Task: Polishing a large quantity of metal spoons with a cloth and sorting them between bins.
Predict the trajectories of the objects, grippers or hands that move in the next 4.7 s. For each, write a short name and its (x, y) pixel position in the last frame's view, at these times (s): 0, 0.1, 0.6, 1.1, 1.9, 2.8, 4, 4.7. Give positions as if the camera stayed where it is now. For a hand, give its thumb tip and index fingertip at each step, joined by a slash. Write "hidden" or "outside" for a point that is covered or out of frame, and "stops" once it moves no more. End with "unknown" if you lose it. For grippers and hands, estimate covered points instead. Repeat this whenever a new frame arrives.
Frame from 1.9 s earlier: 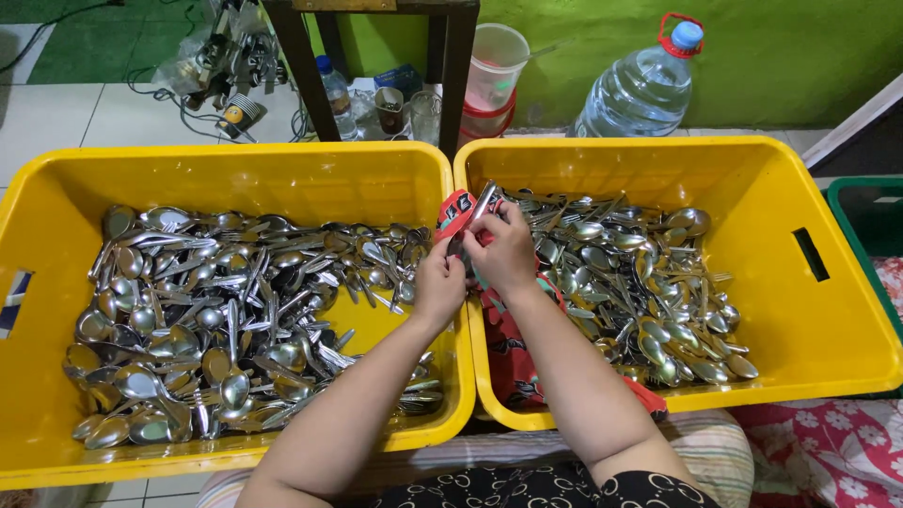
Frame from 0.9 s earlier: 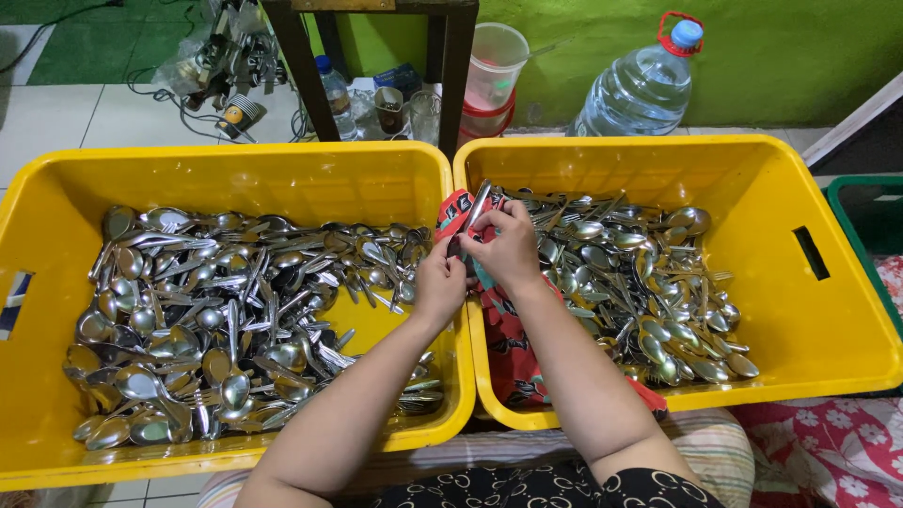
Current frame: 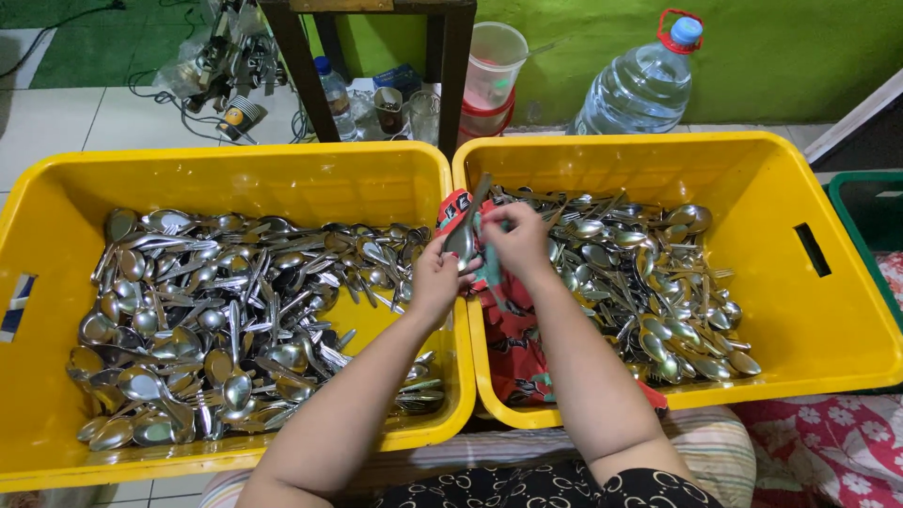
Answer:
red floral cloth: (505, 313) (506, 304) (503, 311) (510, 296) (514, 271) (505, 279) (493, 294) (492, 296)
metal soup spoon: (467, 223) (459, 226) (463, 236) (452, 243) (421, 240) hidden hidden hidden
left hand: (447, 255)/(451, 234) (447, 256)/(450, 235) (450, 257)/(455, 237) (430, 238)/(440, 235) (417, 230)/(419, 228) (432, 348)/(413, 337) (429, 318)/(431, 317) (399, 287)/(398, 279)
right hand: (487, 228)/(485, 222) (505, 211)/(501, 204) (468, 244)/(475, 191) (499, 246)/(494, 225) (597, 203)/(596, 208) (529, 196)/(523, 214) (489, 220)/(479, 218) (493, 223)/(484, 217)

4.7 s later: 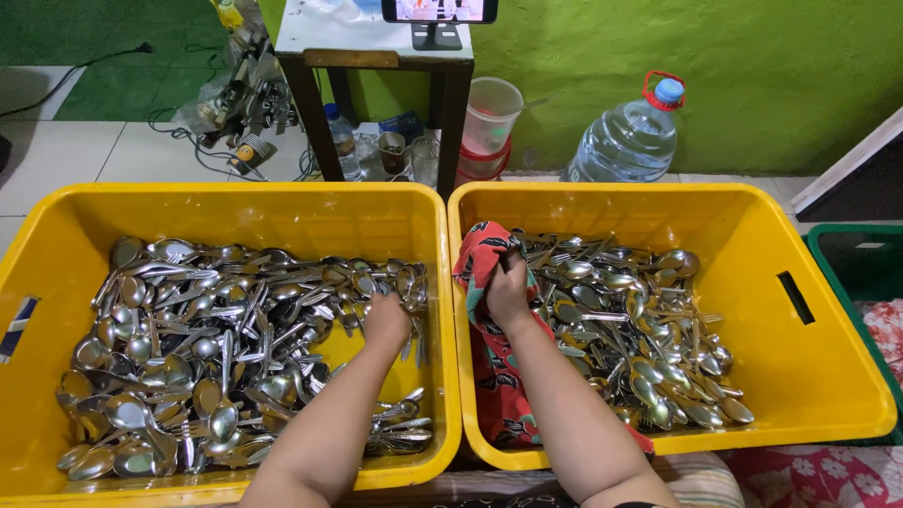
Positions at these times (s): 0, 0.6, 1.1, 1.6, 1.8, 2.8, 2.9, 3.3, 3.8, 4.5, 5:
red floral cloth: (487, 325) (492, 324) (492, 325) (485, 326) (471, 289) (485, 340) (485, 339) (484, 329) (485, 327) (491, 320) (492, 323)
metal soup spoon: hidden hidden hidden hidden (411, 251) (455, 249) (456, 248) (470, 233) (476, 232) hidden hidden
left hand: (397, 316)/(396, 308) (419, 288)/(426, 282) (401, 278)/(406, 267) (403, 255)/(403, 246) (415, 251)/(410, 241) (448, 270)/(461, 279) (447, 268)/(453, 288) (439, 265)/(424, 249) (462, 283)/(461, 297) (469, 292)/(483, 291) (467, 288)/(479, 300)
right hand: (489, 255)/(481, 249) (481, 266)/(485, 254) (485, 263)/(492, 245) (459, 290)/(462, 264) (438, 316)/(431, 297) (463, 257)/(457, 273) (466, 258)/(462, 277) (473, 254)/(464, 259) (472, 256)/(474, 244) (467, 272)/(487, 241) (478, 249)/(476, 247)

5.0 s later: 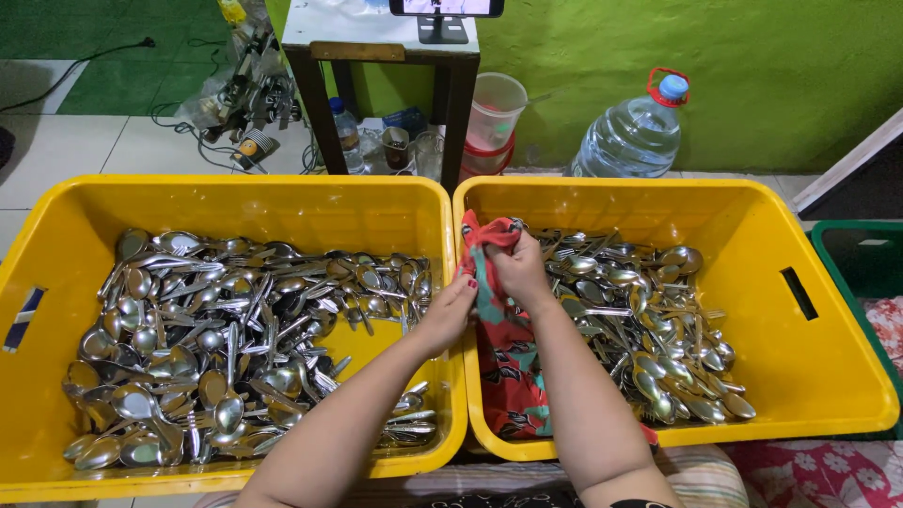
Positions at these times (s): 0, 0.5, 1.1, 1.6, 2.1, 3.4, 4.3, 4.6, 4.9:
metal soup spoon: hidden hidden hidden hidden hidden (478, 275) (448, 241) (469, 233) (489, 282)
left hand: (473, 283)/(485, 295) (468, 285)/(480, 288) (482, 288)/(487, 301) (476, 294)/(485, 304) (479, 288)/(488, 303) (478, 291)/(481, 303) (458, 293)/(461, 274) (464, 283)/(470, 296) (485, 298)/(482, 313)
right hand: (484, 243)/(483, 241) (470, 271)/(475, 231) (500, 248)/(519, 223) (481, 278)/(479, 254) (498, 238)/(512, 229) (509, 217)/(516, 247) (451, 266)/(450, 263) (479, 253)/(479, 259) (495, 232)/(498, 248)

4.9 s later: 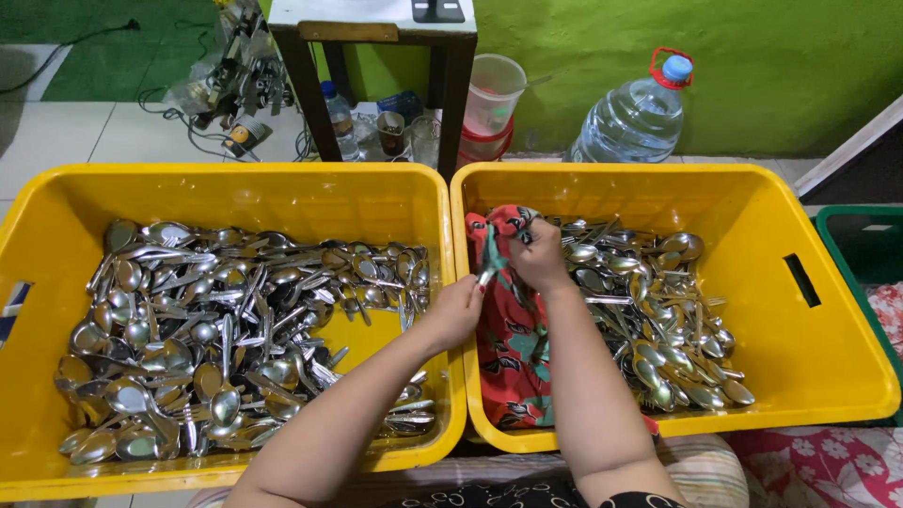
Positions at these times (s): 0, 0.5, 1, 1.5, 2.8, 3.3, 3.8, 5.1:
red floral cloth: (509, 310) (510, 316) (507, 315) (505, 309) (499, 314) (521, 285) (512, 289) (501, 313)
metal soup spoon: (487, 272) (484, 271) (481, 270) (478, 269) hidden (476, 241) (472, 239) hidden
left hand: (483, 288)/(480, 303) (473, 290)/(474, 304) (473, 290)/(472, 301) (477, 282)/(479, 293) (464, 283)/(469, 299) (466, 275)/(471, 295) (463, 274)/(473, 292) (473, 285)/(474, 299)
right hand: (493, 221)/(495, 238) (501, 276)/(492, 256) (489, 278)/(486, 242) (502, 228)/(507, 218) (470, 268)/(472, 244) (531, 218)/(540, 188) (515, 228)/(535, 208) (485, 242)/(487, 221)

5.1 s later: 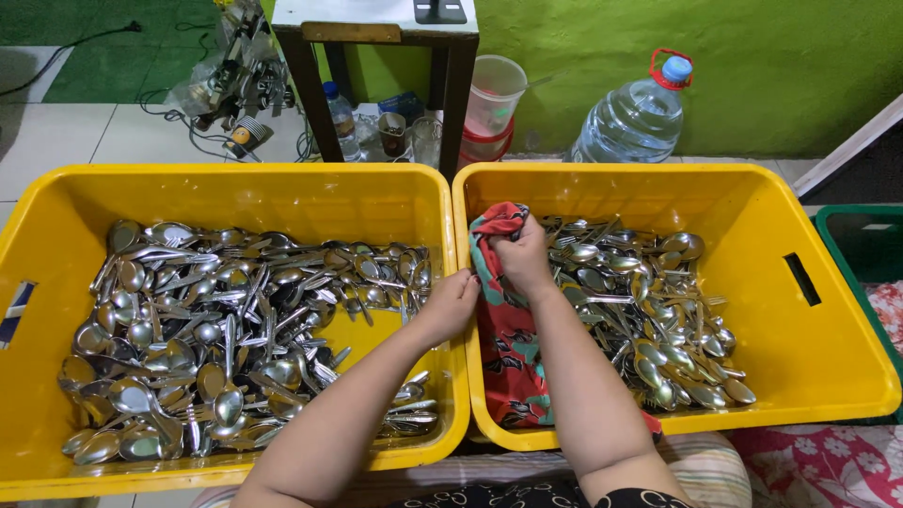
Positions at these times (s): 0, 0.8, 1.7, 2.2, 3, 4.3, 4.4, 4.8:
left hand: (475, 282)/(476, 296) (459, 274)/(467, 285) (473, 285)/(465, 300) stops
right hand: (488, 240)/(489, 219) (482, 244)/(471, 235) (500, 250)/(498, 251) (477, 234)/(484, 224) (509, 224)/(505, 228) (508, 220)/(503, 235) (504, 221)/(505, 236) (483, 240)/(488, 237)

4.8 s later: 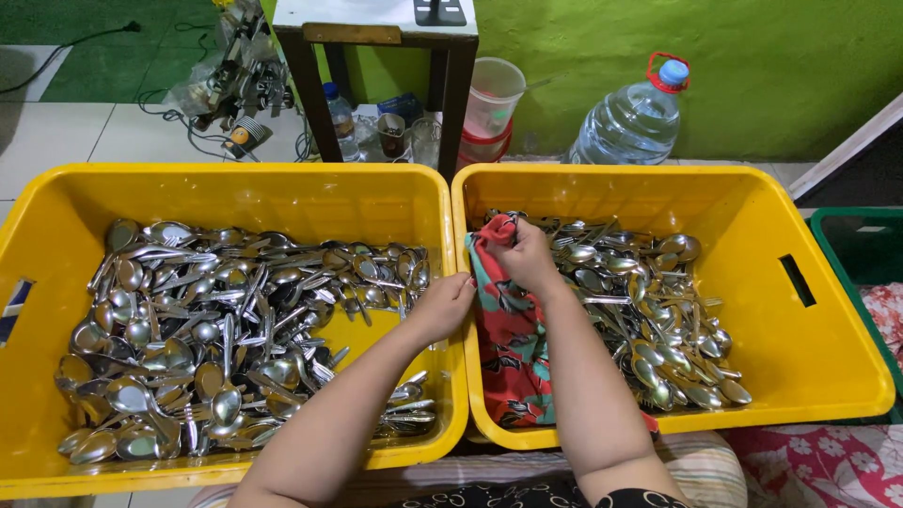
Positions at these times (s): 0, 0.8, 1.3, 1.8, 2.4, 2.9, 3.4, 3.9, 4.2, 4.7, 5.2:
metal soup spoon: hidden hidden (482, 265) hidden hidden hidden (507, 211) (507, 215) (494, 214) (480, 228) (434, 246)
left hand: (473, 284)/(469, 299) (462, 276)/(462, 290) (474, 281)/(472, 297) (462, 274)/(466, 289) (473, 280)/(485, 281) (477, 280)/(480, 301) (482, 277)/(486, 291) (500, 304)/(472, 251) (493, 287)/(473, 271) (494, 322)/(465, 236) (422, 237)/(423, 237)
right hand: (482, 241)/(487, 237) (463, 253)/(475, 226) (510, 222)/(521, 245) (485, 226)/(477, 233) (492, 239)/(489, 221) (510, 223)/(511, 231) (490, 223)/(495, 233) (496, 233)/(491, 240) (490, 227)/(499, 247) (484, 251)/(495, 256) (478, 259)/(482, 263)

